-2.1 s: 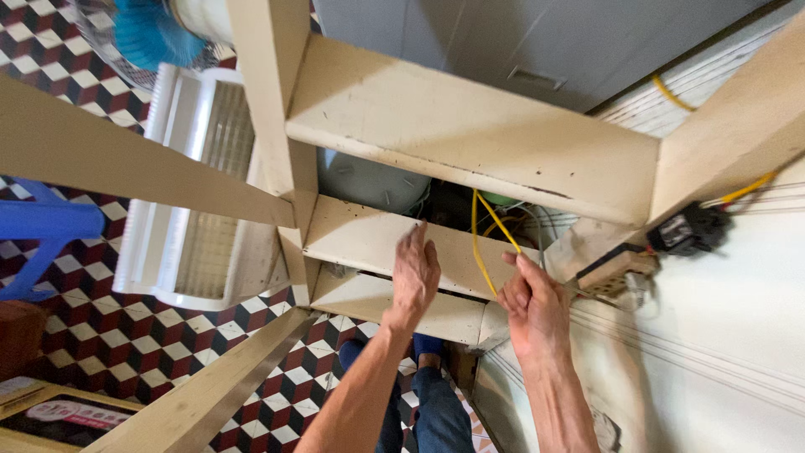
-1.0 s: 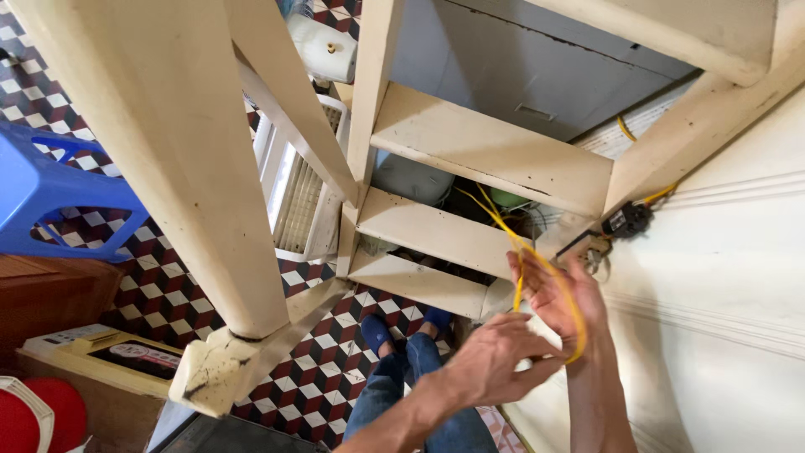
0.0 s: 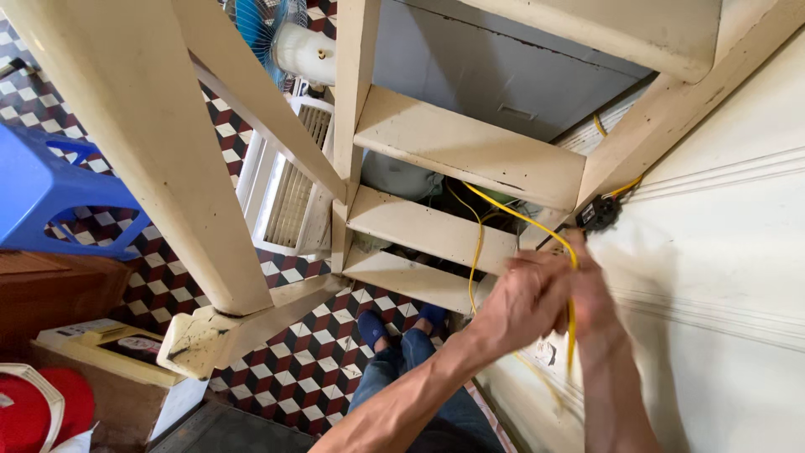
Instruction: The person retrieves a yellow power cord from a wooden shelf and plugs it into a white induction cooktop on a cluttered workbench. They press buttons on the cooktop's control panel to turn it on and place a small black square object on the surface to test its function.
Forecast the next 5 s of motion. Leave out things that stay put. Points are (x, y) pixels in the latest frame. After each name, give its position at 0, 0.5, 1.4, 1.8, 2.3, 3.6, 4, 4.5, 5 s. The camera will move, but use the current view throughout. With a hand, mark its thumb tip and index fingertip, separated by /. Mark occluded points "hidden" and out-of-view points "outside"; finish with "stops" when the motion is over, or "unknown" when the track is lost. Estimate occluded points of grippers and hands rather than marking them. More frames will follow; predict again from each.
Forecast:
yellow power cord: (572, 271) (557, 349) outside outside (669, 450) (481, 307) (442, 254) (444, 245) (447, 236)
left hand: (563, 279)/(566, 294) (510, 394)/(521, 388) outside (573, 413)/(587, 416) (542, 328)/(535, 331) (471, 306)/(458, 283) (426, 152)/(419, 158) (423, 152)/(434, 146) (395, 165)/(396, 160)
right hand: (576, 235)/(525, 258) (594, 245)/(574, 240) (539, 339)/(503, 352) outside/(757, 430) outside (477, 240)/(474, 241) (459, 204)/(448, 205) (446, 246)/(448, 251) (417, 168)/(412, 156)

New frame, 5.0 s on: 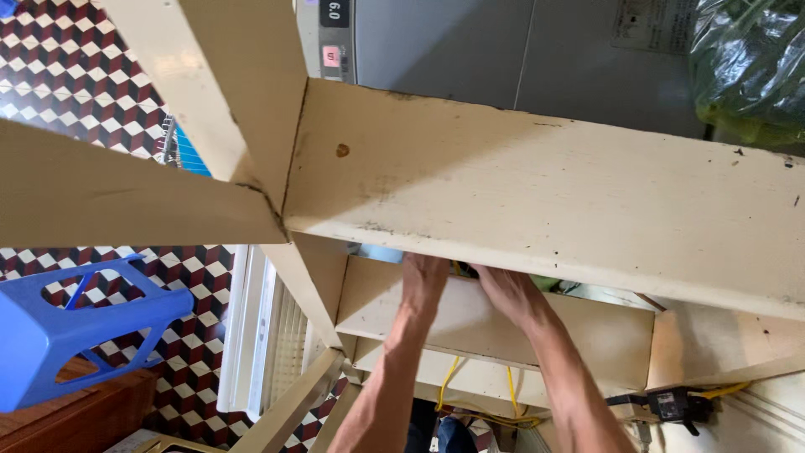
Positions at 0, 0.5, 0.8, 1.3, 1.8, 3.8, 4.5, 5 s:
yellow power cord: (511, 384) (517, 410) (503, 420) (531, 341) (633, 370) outside outside outside
left hand: (442, 244)/(445, 234) (367, 338)/(382, 326) (365, 329)/(380, 316) (466, 272)/(466, 261) (506, 211)/(508, 202) outside outside outside
right hand: (474, 267)/(469, 241) (407, 225)/(416, 225) (433, 261)/(443, 284) (571, 398)/(545, 373) (701, 378)/(672, 404) unknown

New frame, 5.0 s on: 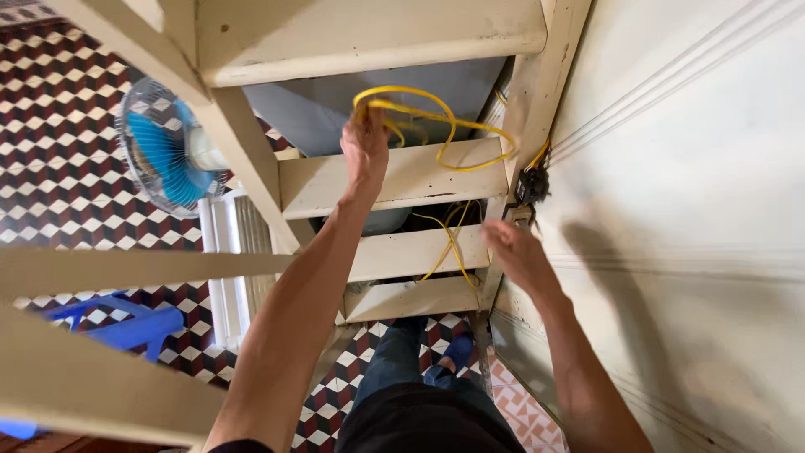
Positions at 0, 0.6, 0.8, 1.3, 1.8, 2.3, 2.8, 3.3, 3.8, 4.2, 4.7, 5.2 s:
yellow power cord: (434, 111) (462, 169) (464, 170) (458, 170) (477, 325) (434, 423) outside outside outside outside outside (482, 439)
left hand: (376, 103)/(383, 111) (414, 171)/(404, 176) (418, 174)/(409, 184) (414, 177)/(403, 190) (435, 290)/(415, 284) (387, 401)/(410, 378) outside outside outside outside outside outside
right hand: (483, 234)/(487, 224) (434, 257)/(456, 228) (433, 252)/(436, 238) (410, 247)/(407, 239) (450, 377)/(451, 381) outside (443, 409)/(446, 403) (605, 335)/(604, 340) outside outside outside/(499, 422) (618, 285)/(619, 274)

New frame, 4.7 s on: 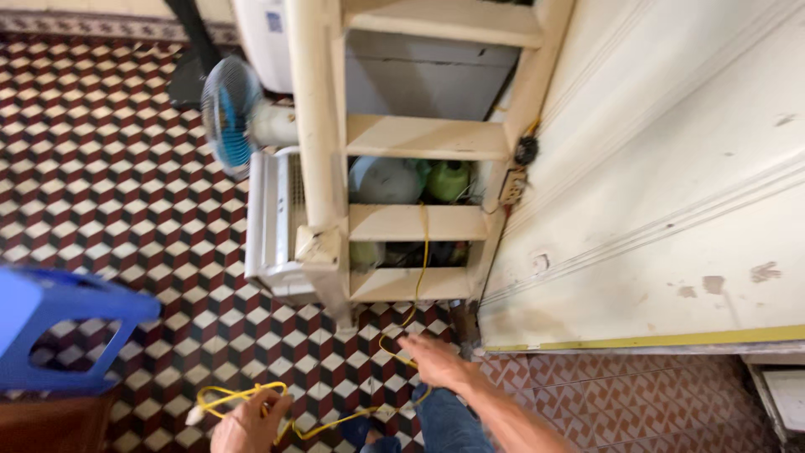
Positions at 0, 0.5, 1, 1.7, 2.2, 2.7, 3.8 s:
yellow power cord: (333, 422) (392, 337) (328, 362) outside outside outside outside
left hand: (291, 398)/(280, 397) (375, 358)/(370, 359) (337, 386)/(332, 386) outside outside outside outside
right hand: (428, 367)/(407, 342) (497, 232)/(498, 228) (464, 166)/(461, 166) (367, 433)/(363, 429) outside outside outside

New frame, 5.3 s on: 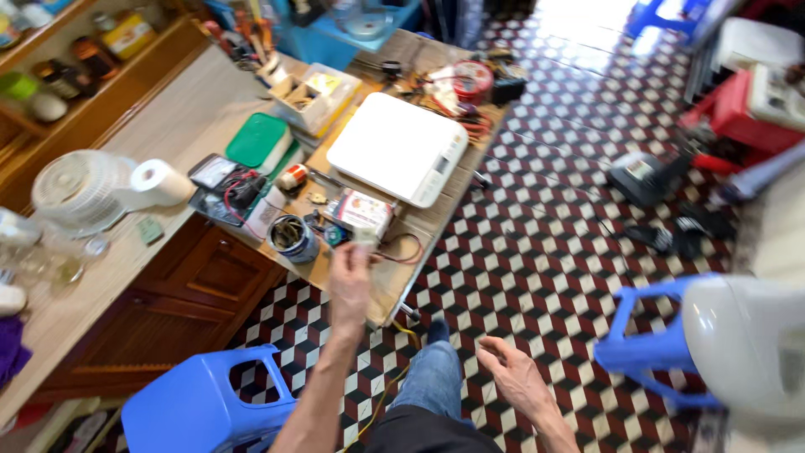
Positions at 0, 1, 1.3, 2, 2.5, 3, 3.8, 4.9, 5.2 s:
yellow power cord: (392, 377) (332, 185) (419, 86) (373, 152) stops
left hand: (359, 245)/(363, 250) (404, 109)/(400, 115) (416, 93)/(414, 99) (425, 132)/(433, 138) (562, 121)/(576, 143) (642, 109)/(640, 119) (683, 41)/(685, 52) outside outside
right hand: (483, 351)/(484, 342) (496, 251)/(500, 255) (499, 248)/(504, 252) (489, 160)/(501, 169) (582, 162)/(579, 166) (656, 134)/(667, 139) outside outside outside

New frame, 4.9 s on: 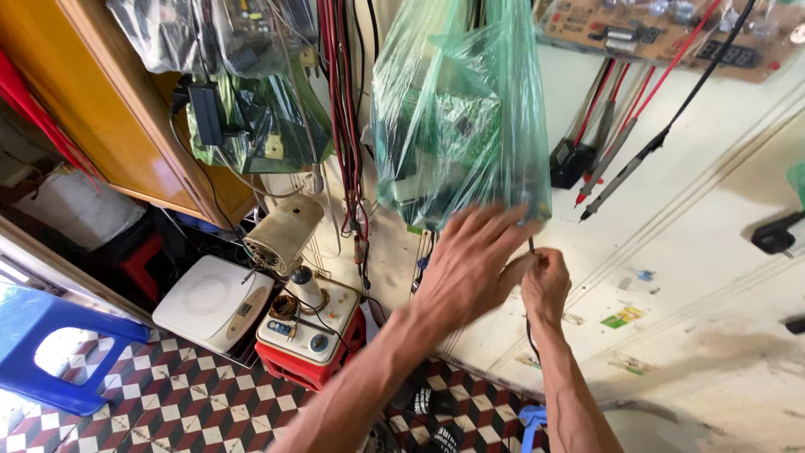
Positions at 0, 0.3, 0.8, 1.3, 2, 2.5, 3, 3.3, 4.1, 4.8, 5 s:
black power cord: (532, 252) (580, 246) (544, 201) (560, 129) (527, 246) (445, 248) (471, 181) (421, 236) outside outside hidden
green plastic bag of circuit boards: (459, 132) (473, 124) (479, 126) (501, 125) (501, 125) (501, 125) (501, 125) (501, 125) hidden hidden hidden
left hand: (519, 260)/(523, 224) (528, 232)/(526, 190) (511, 250)/(522, 217) (402, 219)/(396, 197) (386, 232)/(373, 213) (402, 237)/(410, 216) (447, 230)/(425, 233) (353, 273)/(361, 287) outside unknown
right hand: (532, 253)/(533, 254) (575, 264)/(575, 252) (569, 114)/(564, 101) (530, 13)/(534, 59) (480, 104)/(474, 113) (426, 177)/(437, 179) (497, 148)/(500, 180) (470, 142)/(474, 176) outside outside outside

